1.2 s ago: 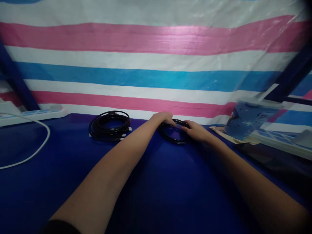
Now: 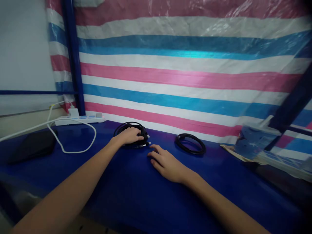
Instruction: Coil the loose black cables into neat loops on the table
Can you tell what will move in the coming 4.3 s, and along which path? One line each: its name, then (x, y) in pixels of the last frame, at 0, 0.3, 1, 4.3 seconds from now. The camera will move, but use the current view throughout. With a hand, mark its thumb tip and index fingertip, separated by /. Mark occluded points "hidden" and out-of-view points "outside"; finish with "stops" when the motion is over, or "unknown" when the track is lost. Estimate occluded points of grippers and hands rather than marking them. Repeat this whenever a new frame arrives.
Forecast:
thick black HDMI cable: (131, 131) (128, 118) (115, 97) (142, 189)
left hand: (144, 136)/(140, 137) (127, 111)/(127, 115) (124, 98)/(124, 91) (81, 209)/(109, 194)
right hand: (152, 160)/(148, 157) (153, 160)/(148, 158) (152, 160)/(147, 156) (184, 132)/(183, 146)

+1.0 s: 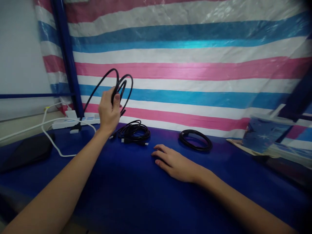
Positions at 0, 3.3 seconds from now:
thick black HDMI cable: (112, 94) (147, 194)
left hand: (121, 94)/(121, 87) (76, 224)/(108, 204)
right hand: (156, 160)/(150, 156) (190, 127)/(190, 143)

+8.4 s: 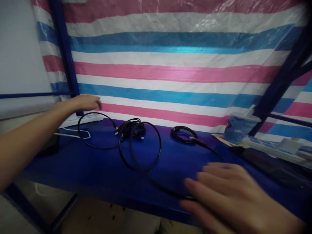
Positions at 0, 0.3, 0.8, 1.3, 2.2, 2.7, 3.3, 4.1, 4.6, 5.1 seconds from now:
thick black HDMI cable: (136, 148) (122, 143) (123, 138) (132, 139) (135, 138) (135, 136) (138, 133) (140, 135) (137, 136) (137, 135)
left hand: (98, 104)/(104, 109) (169, 125)/(165, 129) (168, 136)/(170, 133) (160, 127)/(160, 128) (183, 151)/(178, 154) (178, 142)/(181, 136) (167, 135)/(172, 135) (167, 136)/(172, 131) (172, 134)/(168, 138) (170, 137)/(169, 139)
right hand: (177, 197)/(186, 197) (155, 158)/(162, 159) (161, 154)/(168, 155) (175, 135)/(167, 137) (179, 127)/(176, 127) (170, 137)/(170, 138) (173, 132)/(173, 133) (167, 139)/(166, 143) (172, 131)/(176, 141) (168, 143)/(169, 141)

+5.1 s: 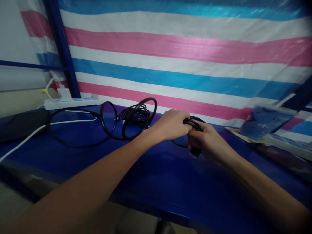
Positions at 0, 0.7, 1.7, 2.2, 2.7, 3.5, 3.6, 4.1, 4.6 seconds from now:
thick black HDMI cable: (144, 122) (152, 123) (152, 122) (214, 116) (190, 126) (185, 131) (189, 132) (186, 129) (213, 120)
left hand: (188, 126)/(186, 129) (194, 122)/(187, 127) (180, 118)/(187, 110) (203, 117)/(192, 116) (189, 110)/(182, 123) (192, 121)/(192, 118) (184, 116)/(189, 114) (189, 115)/(175, 103) (203, 124)/(200, 123)
right hand: (184, 134)/(185, 131) (208, 137)/(209, 142) (185, 130)/(186, 123) (229, 112)/(247, 116) (185, 136)/(184, 137) (178, 150)/(172, 154) (176, 153)/(169, 150) (214, 106)/(204, 130) (252, 100)/(240, 137)

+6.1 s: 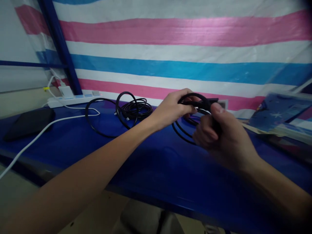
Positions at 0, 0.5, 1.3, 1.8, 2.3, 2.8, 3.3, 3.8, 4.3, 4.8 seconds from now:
thick black HDMI cable: (190, 117) (187, 126) (188, 132) (189, 131) (186, 131) (181, 137) (185, 119) (205, 99) (182, 122) (207, 106)
left hand: (196, 109)/(197, 105) (183, 109)/(197, 100) (185, 112)/(192, 106) (183, 116)/(192, 109) (176, 116)/(192, 102) (184, 113)/(186, 110) (185, 109)/(188, 110) (198, 93)/(194, 100) (185, 114)/(181, 117) (208, 99)/(193, 107)
right hand: (206, 105)/(213, 139) (204, 106)/(188, 117) (202, 108)/(198, 122) (195, 113)/(194, 121) (198, 111)/(201, 111) (182, 121)/(188, 131) (194, 115)/(193, 112) (201, 99)/(199, 103) (184, 117)/(192, 120) (211, 103)/(209, 106)

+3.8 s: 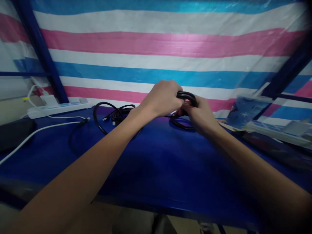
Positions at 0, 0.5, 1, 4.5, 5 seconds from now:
thick black HDMI cable: (181, 105) (165, 126) (182, 112) (172, 116) (167, 123)
left hand: (175, 100)/(172, 107) (166, 119)/(163, 122) (182, 106)/(170, 113) (185, 112)/(174, 123) (172, 120)/(180, 119)
right hand: (178, 106)/(178, 109) (166, 122)/(173, 124) (185, 109)/(183, 112) unknown

